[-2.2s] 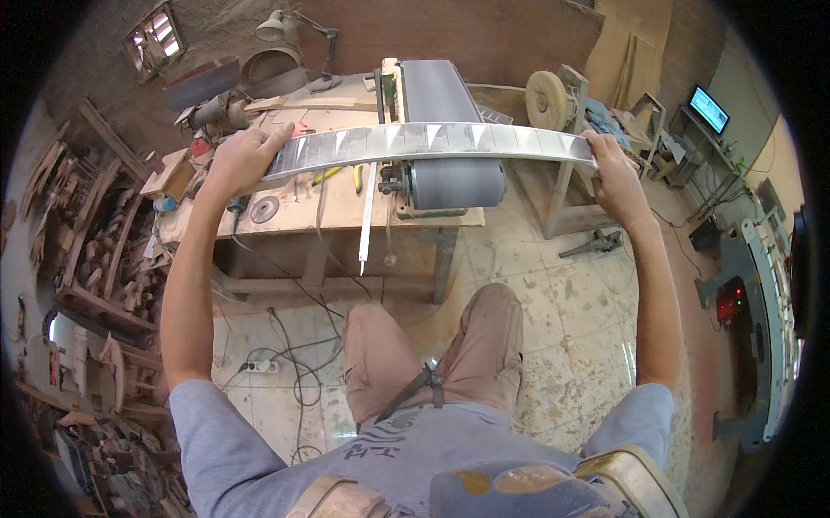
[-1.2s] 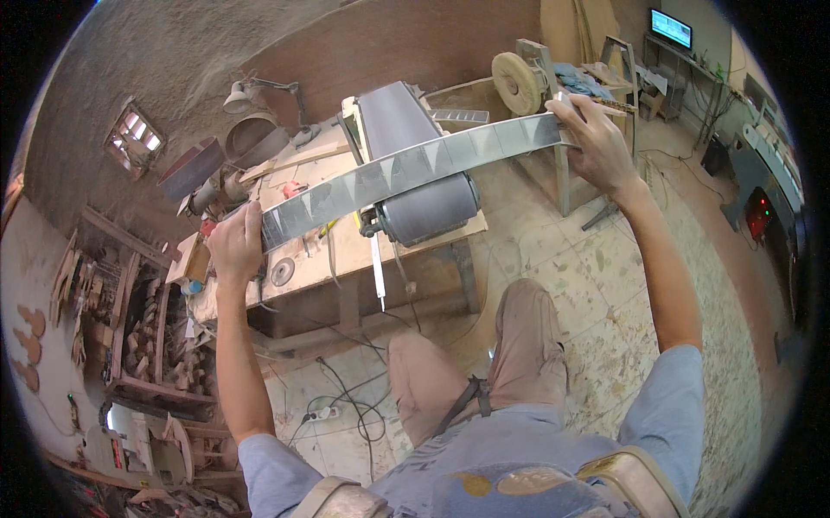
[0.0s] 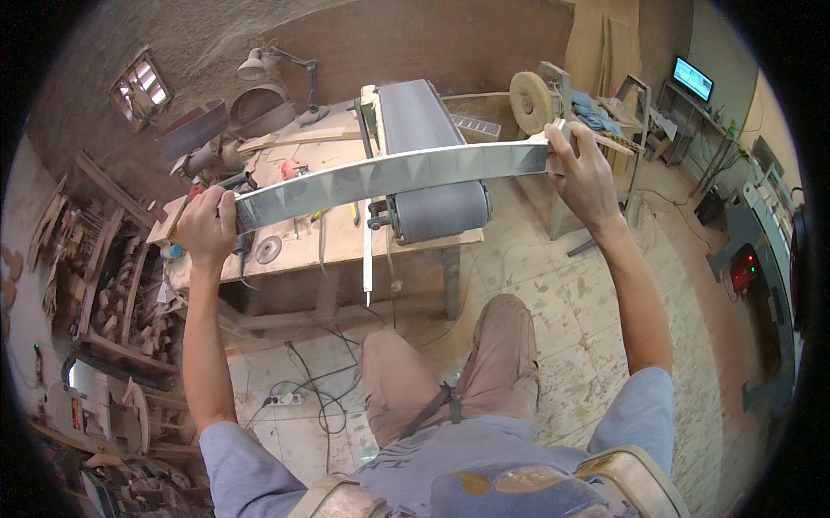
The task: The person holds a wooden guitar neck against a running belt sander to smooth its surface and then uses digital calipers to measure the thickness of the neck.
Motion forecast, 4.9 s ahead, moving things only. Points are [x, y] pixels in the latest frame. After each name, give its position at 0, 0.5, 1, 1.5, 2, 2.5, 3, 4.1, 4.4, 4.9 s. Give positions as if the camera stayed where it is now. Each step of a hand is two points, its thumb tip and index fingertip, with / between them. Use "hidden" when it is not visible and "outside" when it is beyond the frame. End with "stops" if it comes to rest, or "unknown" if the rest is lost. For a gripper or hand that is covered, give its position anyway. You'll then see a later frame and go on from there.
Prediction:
wooden guitar neck: [392, 172] [393, 175] [382, 185] [381, 177] [371, 189] [365, 181] [369, 183] [482, 161] [483, 167] [488, 166]
left hand: [229, 191]/[224, 201] [230, 195]/[222, 216] [233, 203]/[221, 233] [212, 200]/[208, 208] [217, 212]/[210, 243] [204, 207]/[201, 217] [217, 204]/[211, 232] [360, 179]/[355, 178] [362, 179]/[364, 175] [376, 176]/[372, 176]
right hand: [557, 160]/[549, 126] [556, 177]/[532, 138] [544, 200]/[530, 148] [532, 171]/[525, 128] [525, 207]/[505, 156] [512, 186]/[497, 135] [523, 200]/[504, 147] [633, 172]/[617, 139] [639, 172]/[623, 142] [644, 170]/[627, 142]

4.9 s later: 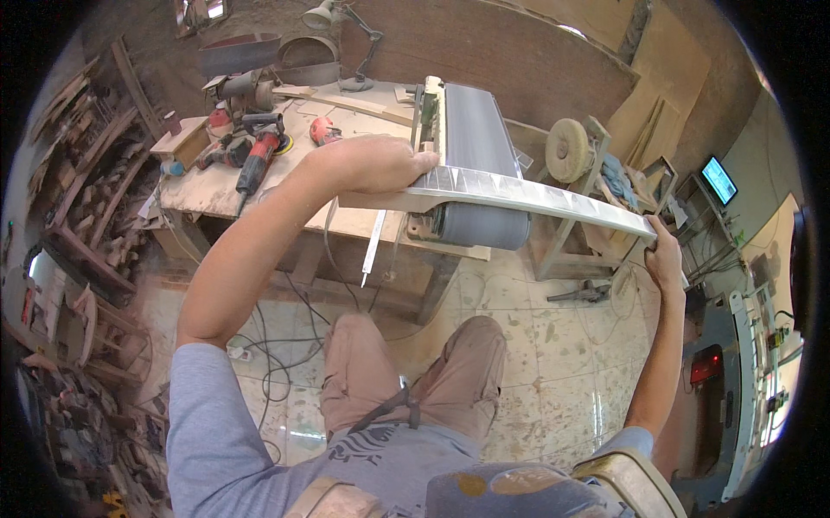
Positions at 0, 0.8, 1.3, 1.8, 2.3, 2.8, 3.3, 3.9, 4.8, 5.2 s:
wooden guitar neck: [525, 196] [537, 189] [533, 195] [540, 192] [538, 200] [499, 192] [515, 189] [516, 170] [462, 174] [462, 168]
left hand: [426, 165]/[417, 163] [425, 141]/[396, 146] [412, 163]/[406, 159] [427, 142]/[399, 142] [413, 160]/[392, 160] [303, 93]/[361, 139] [337, 101]/[375, 139] [288, 119]/[325, 128] [300, 152]/[280, 153] [328, 130]/[299, 141]
right hand: [654, 249]/[649, 220] [654, 233]/[661, 208] [654, 240]/[650, 212] [655, 235]/[666, 211] [663, 245]/[655, 223] [676, 293]/[672, 276] [674, 284]/[673, 271] [659, 250]/[649, 236] [592, 246]/[584, 199] [570, 232]/[570, 184]

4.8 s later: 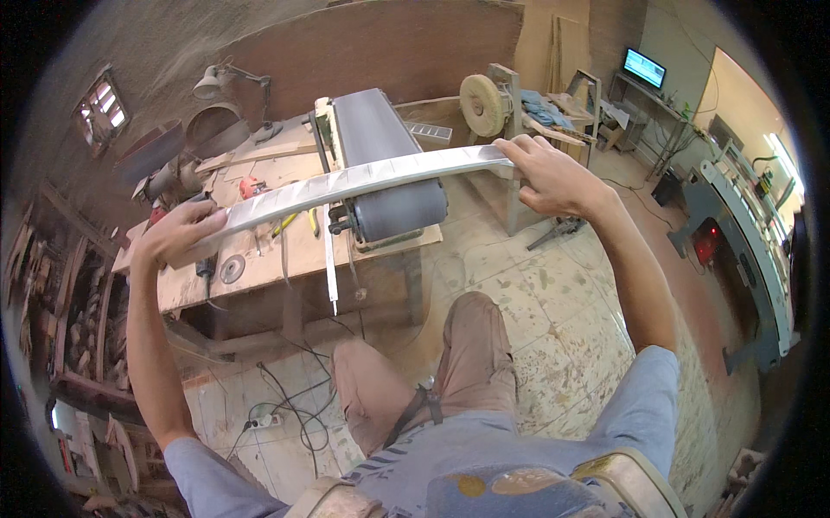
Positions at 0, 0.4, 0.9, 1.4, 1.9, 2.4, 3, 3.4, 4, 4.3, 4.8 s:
wooden guitar neck: [370, 177] [368, 172] [360, 186] [345, 179] [345, 187] [344, 186] [322, 189] [344, 193] [321, 187] [324, 187] [355, 214]
left hand: [227, 223]/[213, 230] [242, 193]/[225, 212] [224, 211]/[219, 232] [221, 207]/[204, 225] [219, 212]/[210, 229] [225, 211]/[216, 234] [219, 216]/[204, 221] [227, 214]/[219, 246] [222, 218]/[196, 219] [224, 223]/[202, 217] [248, 305]/[237, 293]
right hand: [527, 185]/[500, 145] [496, 182]/[480, 138] [491, 195]/[468, 153] [475, 194]/[454, 143] [486, 196]/[459, 154] [488, 199]/[459, 152] [480, 187]/[456, 139] [496, 199]/[467, 161] [479, 170]/[456, 132] [487, 181]/[460, 138] [526, 163]/[518, 157]

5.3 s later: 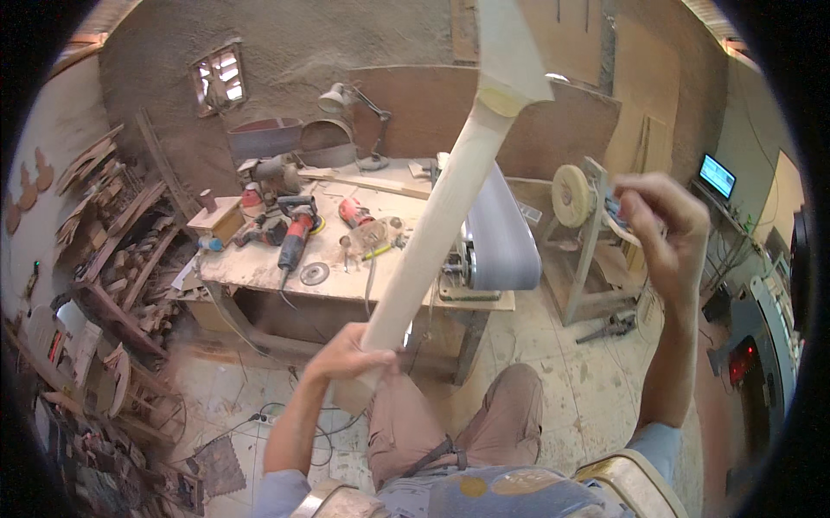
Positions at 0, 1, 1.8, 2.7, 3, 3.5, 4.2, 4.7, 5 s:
wooden guitar neck: [447, 207] [360, 257] [320, 315] [312, 330] [333, 331] [337, 385] [336, 421] stops
long metal calipers: [407, 333] [407, 333] [419, 275] [383, 304] [369, 318] [394, 368] [397, 393] [405, 398] [408, 399]
left hand: [391, 357]/[397, 350] [324, 214]/[366, 215] [292, 256]/[311, 266] [302, 356]/[329, 381] [320, 372]/[342, 395] [335, 394]/[352, 405] [338, 402]/[354, 404] [373, 411]/[365, 407] [343, 416]/[351, 400]
right hand: [626, 202]/[614, 187] [394, 404]/[401, 336] [416, 293]/[412, 301] [379, 316]/[386, 311] [366, 325]/[364, 313] [371, 383]/[381, 368] [378, 411]/[383, 393] [386, 418]/[388, 400] [388, 420]/[390, 400]

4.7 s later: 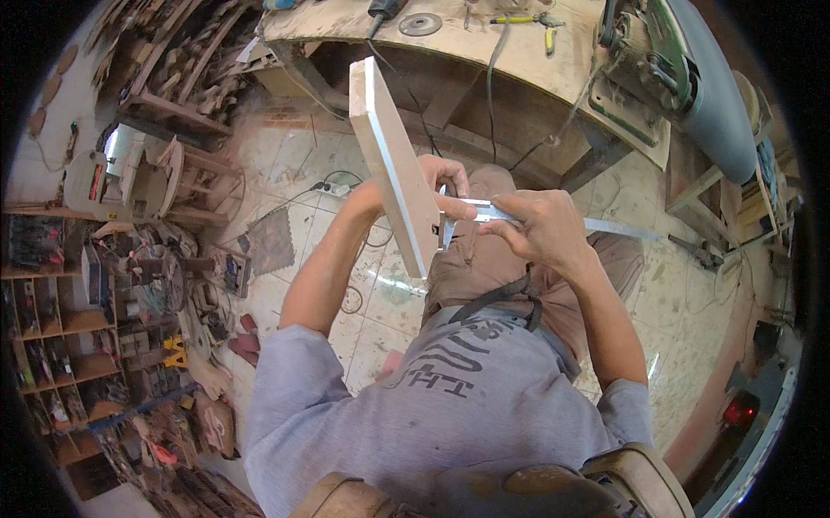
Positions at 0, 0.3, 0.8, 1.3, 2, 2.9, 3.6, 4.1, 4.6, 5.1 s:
wooden guitar neck: [412, 214] [413, 215] [420, 217] [348, 317] [368, 325] [326, 295] [459, 54] [516, 60] [710, 215] [758, 352]
long metal calipers: [519, 215] [522, 217] [525, 215] [544, 187] [531, 193] [530, 197] [548, 83] [568, 83] stops
left hand: [470, 215]/[459, 204] [428, 211]/[443, 189] [450, 258]/[451, 231] [414, 267]/[408, 271] [434, 269]/[428, 281] [445, 247]/[443, 229] [476, 97]/[433, 99] [532, 104]/[479, 90] [675, 254]/[652, 203] [644, 52]/[621, 93]
right hand: [484, 232]/[494, 207] [487, 235]/[497, 209] [495, 231]/[506, 211] [526, 185]/[531, 154] [498, 193]/[503, 165] [491, 196]/[501, 178] [537, 36]/[546, 25] [593, 76]/[581, 53] unknown

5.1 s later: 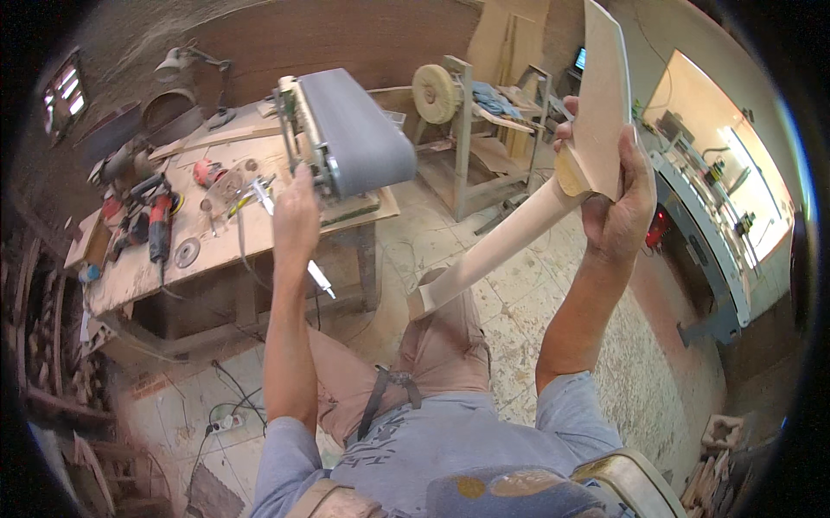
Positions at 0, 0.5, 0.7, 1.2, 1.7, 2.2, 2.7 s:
wooden guitar neck: [525, 223] [465, 221] [441, 215] [448, 230] [427, 212] [424, 217] [424, 220]
long metal calipers: [280, 225] [280, 225] [280, 225] [287, 236] [256, 244] stops
left hand: [301, 166]/[317, 204] [322, 168]/[335, 207] [420, 273]/[402, 245] [329, 275]/[309, 271] [371, 292]/[353, 255] [395, 299]/[399, 278] [398, 298]/[407, 276]
right hand: [632, 127]/[592, 94] [546, 97]/[512, 80] [522, 89]/[493, 72] [516, 87]/[499, 78] [478, 74]/[470, 72] [431, 59]/[449, 53] [415, 57]/[455, 50]

